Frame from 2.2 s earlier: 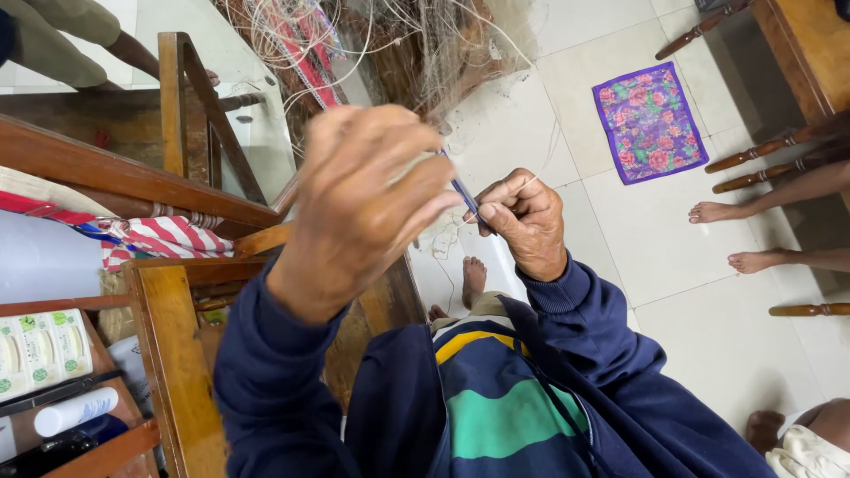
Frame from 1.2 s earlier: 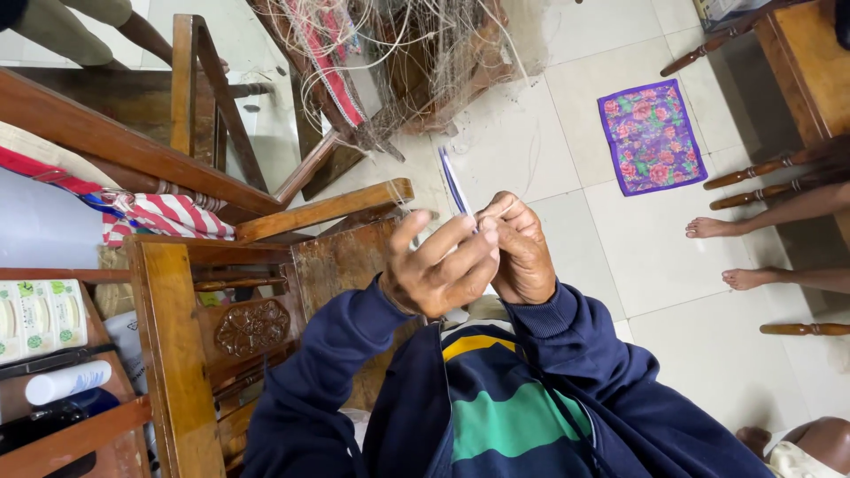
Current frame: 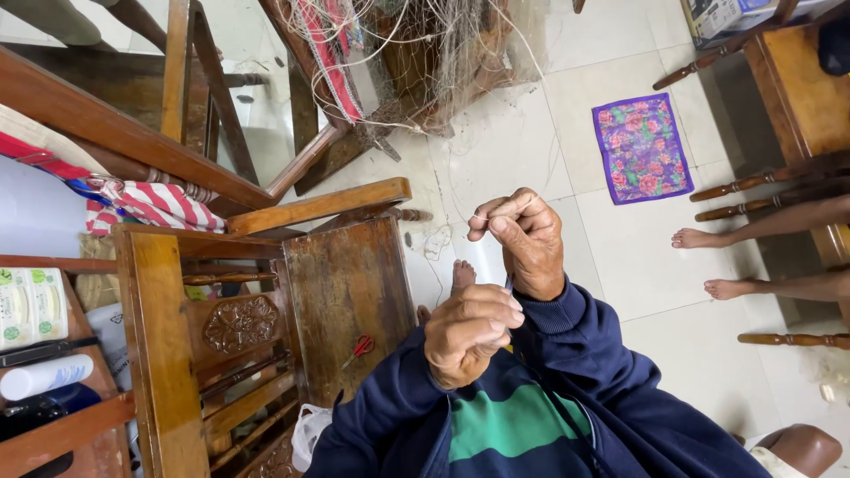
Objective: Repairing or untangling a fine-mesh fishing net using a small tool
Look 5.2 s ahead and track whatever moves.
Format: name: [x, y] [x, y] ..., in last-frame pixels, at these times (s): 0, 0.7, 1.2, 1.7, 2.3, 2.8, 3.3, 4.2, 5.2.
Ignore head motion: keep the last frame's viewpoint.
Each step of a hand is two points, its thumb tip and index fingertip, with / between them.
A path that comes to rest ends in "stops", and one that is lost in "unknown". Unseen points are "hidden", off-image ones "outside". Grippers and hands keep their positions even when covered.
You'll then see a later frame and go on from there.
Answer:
blue netting needle: [509, 285] hidden hidden hidden hidden hidden hidden [366, 258] [456, 163]
fine-mesh fishing net with white cord: [438, 60] [445, 61] [456, 59] [450, 54] [453, 49] [446, 49] [448, 46] [450, 41] [469, 39]
left hand: [510, 336]/[509, 332] [500, 307]/[505, 308] [522, 302]/[526, 307] [524, 306]/[529, 306] [497, 294]/[503, 292] [480, 291]/[486, 289] [465, 288]/[471, 287] [374, 271]/[371, 245] [452, 168]/[454, 145]
right hand: [494, 220]/[498, 220] [500, 212]/[504, 214] [513, 207]/[517, 206] [518, 200]/[522, 198] [519, 192]/[524, 190] [524, 187]/[530, 185] [525, 179]/[533, 178] [527, 173]/[535, 175] [536, 186]/[544, 188]

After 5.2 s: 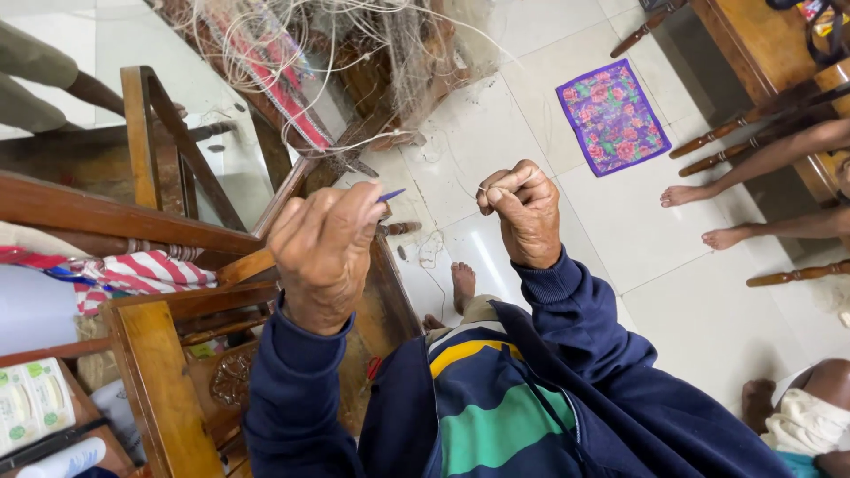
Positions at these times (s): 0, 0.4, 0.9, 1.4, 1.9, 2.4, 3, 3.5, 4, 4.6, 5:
blue netting needle: [386, 197] [340, 333] [333, 307] [327, 287] [323, 271] [280, 339] [444, 156] [467, 141] [465, 137] [493, 362] [463, 295]
fine-mesh fishing net with white cord: [392, 64] [403, 51] [394, 72] [392, 67] [399, 67] [405, 68] [407, 56] [411, 48] [399, 47] [394, 66] [391, 72]
left hand: [383, 202]/[381, 179] [306, 328]/[356, 315] [495, 388]/[509, 372] [474, 374]/[486, 358] [323, 281]/[323, 268] [288, 338]/[267, 326] [430, 134]/[440, 143] [453, 117]/[459, 143] [456, 116]/[456, 149] [479, 360]/[497, 347] [540, 366]/[554, 359]
right hand: [490, 190]/[499, 190] [506, 178]/[518, 183] [500, 175]/[514, 180] [488, 177]/[500, 179] [473, 185]/[486, 184] [473, 189]/[486, 193] [493, 194]/[505, 198] [496, 194]/[509, 200] [499, 195]/[512, 200] [498, 177]/[509, 182] [494, 176]/[506, 178]

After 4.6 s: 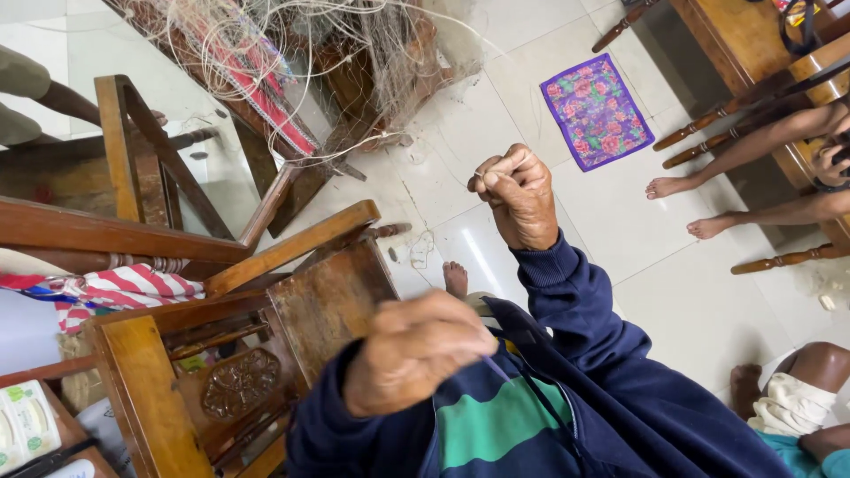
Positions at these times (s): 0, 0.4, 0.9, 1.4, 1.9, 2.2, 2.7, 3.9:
blue netting needle: [489, 361] [456, 295] [427, 237] [449, 165] [446, 171] [481, 214] [499, 215] [460, 341]
fine-mesh fishing net with white cord: [379, 66] [376, 73] [385, 59] [397, 58] [397, 54] [400, 52] [392, 64] [382, 77]
left hand: [475, 360]/[492, 346] [535, 362]/[549, 355] [416, 246]/[427, 231] [437, 159]/[440, 161] [438, 145]/[441, 177] [469, 194]/[459, 196] [487, 191]/[523, 197] [467, 332]/[477, 322]
right hand: [487, 175]/[498, 180] [483, 174]/[495, 176] [465, 191]/[479, 189] [466, 199]/[478, 198] [467, 200]/[481, 205] [472, 202]/[486, 199] [470, 219]/[489, 202] [460, 190]/[471, 191]

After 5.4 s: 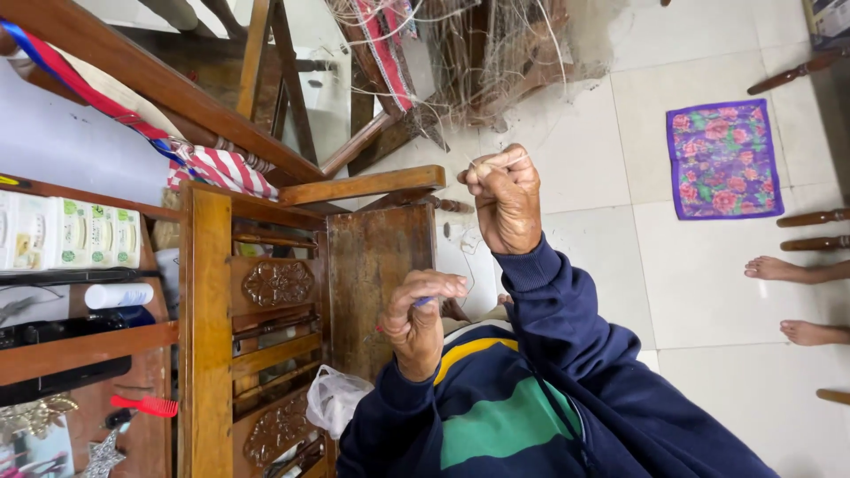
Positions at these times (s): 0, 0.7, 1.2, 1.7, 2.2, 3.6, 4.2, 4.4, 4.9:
blue netting needle: [424, 301] [450, 291] [477, 291] [499, 283] hidden [509, 216] [536, 203] [450, 198] [382, 211]
fine-mesh fishing net with white cord: [491, 56] [507, 54] [496, 63] [494, 62] [495, 60] [493, 69] [481, 76] stops
left hand: [427, 301]/[440, 292] [451, 294]/[463, 286] [479, 291]/[493, 286] [504, 283]/[517, 278] [528, 282]/[540, 275] [507, 218]/[508, 210] [524, 212]/[528, 201] [442, 194]/[452, 187] [380, 217]/[382, 202]
right hand: [477, 167]/[493, 168] [470, 171]/[474, 158] [468, 184]/[474, 170] [495, 189]/[499, 177] [511, 185]/[513, 169] [550, 201]/[554, 185] [574, 210]/[581, 196] [570, 204]/[578, 190] [544, 203]/[553, 194]

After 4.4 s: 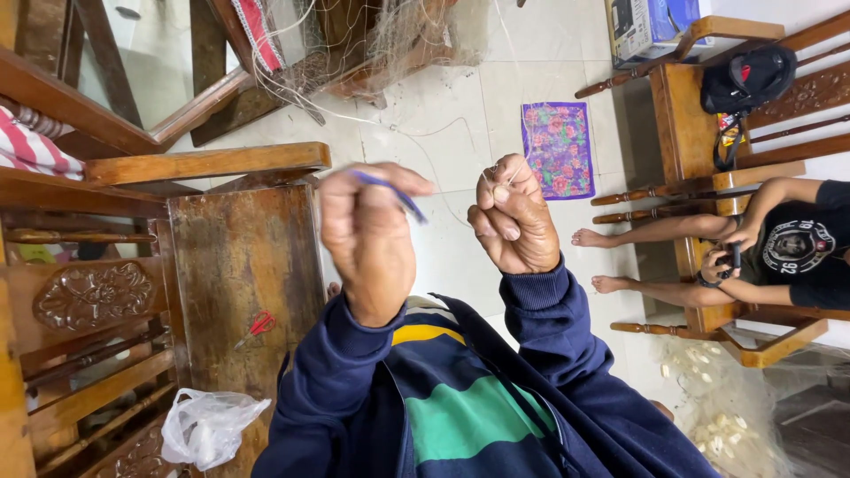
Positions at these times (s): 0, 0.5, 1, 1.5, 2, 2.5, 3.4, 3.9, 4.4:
blue netting needle: [392, 191] [309, 210] [347, 231] [336, 310] [224, 275] [356, 299] [490, 324] [496, 333] [502, 342]
fine-mesh fishing net with white cord: [405, 40] [403, 40] [425, 39] [438, 24] [470, 28] [469, 33] [455, 38] stops
left hand: [383, 187]/[393, 178] [310, 219]/[306, 197] [335, 233]/[346, 247] [327, 327]/[339, 305] [245, 290]/[248, 261] [472, 355]/[475, 377] [490, 331]/[500, 341] [485, 323]/[492, 335] [502, 345]/[507, 354]
right hand: [496, 192]/[502, 178] [472, 192]/[481, 182] [481, 182]/[488, 166] [468, 180]/[481, 168] [470, 170]/[484, 158] [466, 168]/[478, 157] [466, 167]/[472, 151] [468, 174]/[474, 153] [465, 180]/[470, 156]

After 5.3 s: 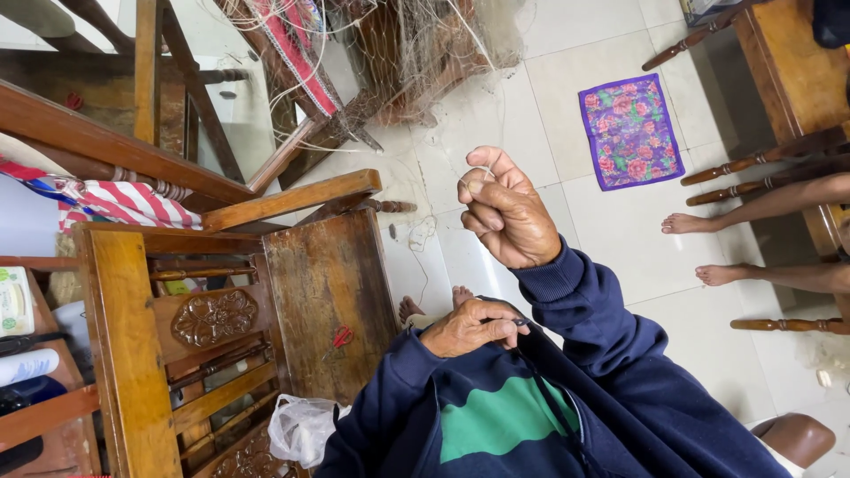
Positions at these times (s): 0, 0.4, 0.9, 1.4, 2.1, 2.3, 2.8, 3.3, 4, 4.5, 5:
blue netting needle: [519, 321] [414, 273] [421, 283] [396, 254] [432, 183] [432, 184] [433, 188] [432, 192] [440, 201] [441, 212] [455, 236]
fine-mesh fishing net with white cord: [422, 56] [441, 48] [439, 52] [431, 42] [429, 36] [427, 38] [426, 38] [429, 39] [427, 43] [420, 45] [413, 46]
left hand: [516, 325]/[526, 329] [425, 283]/[439, 279] [423, 283]/[437, 283] [398, 260]/[409, 253] [418, 185]/[424, 177] [420, 185]/[426, 178] [419, 190]/[426, 183] [418, 192]/[426, 185] [426, 199]/[433, 194] [432, 210]/[424, 198] [457, 233]/[476, 219]
right hand: [471, 189]/[472, 159] [461, 187]/[463, 158] [458, 179]/[460, 152] [453, 183]/[454, 158] [451, 191]/[451, 166] [450, 192]/[449, 167] [446, 196]/[444, 172] [446, 198]/[443, 176] [443, 210]/[438, 188] [442, 211]/[435, 192] [438, 218]/[433, 198]

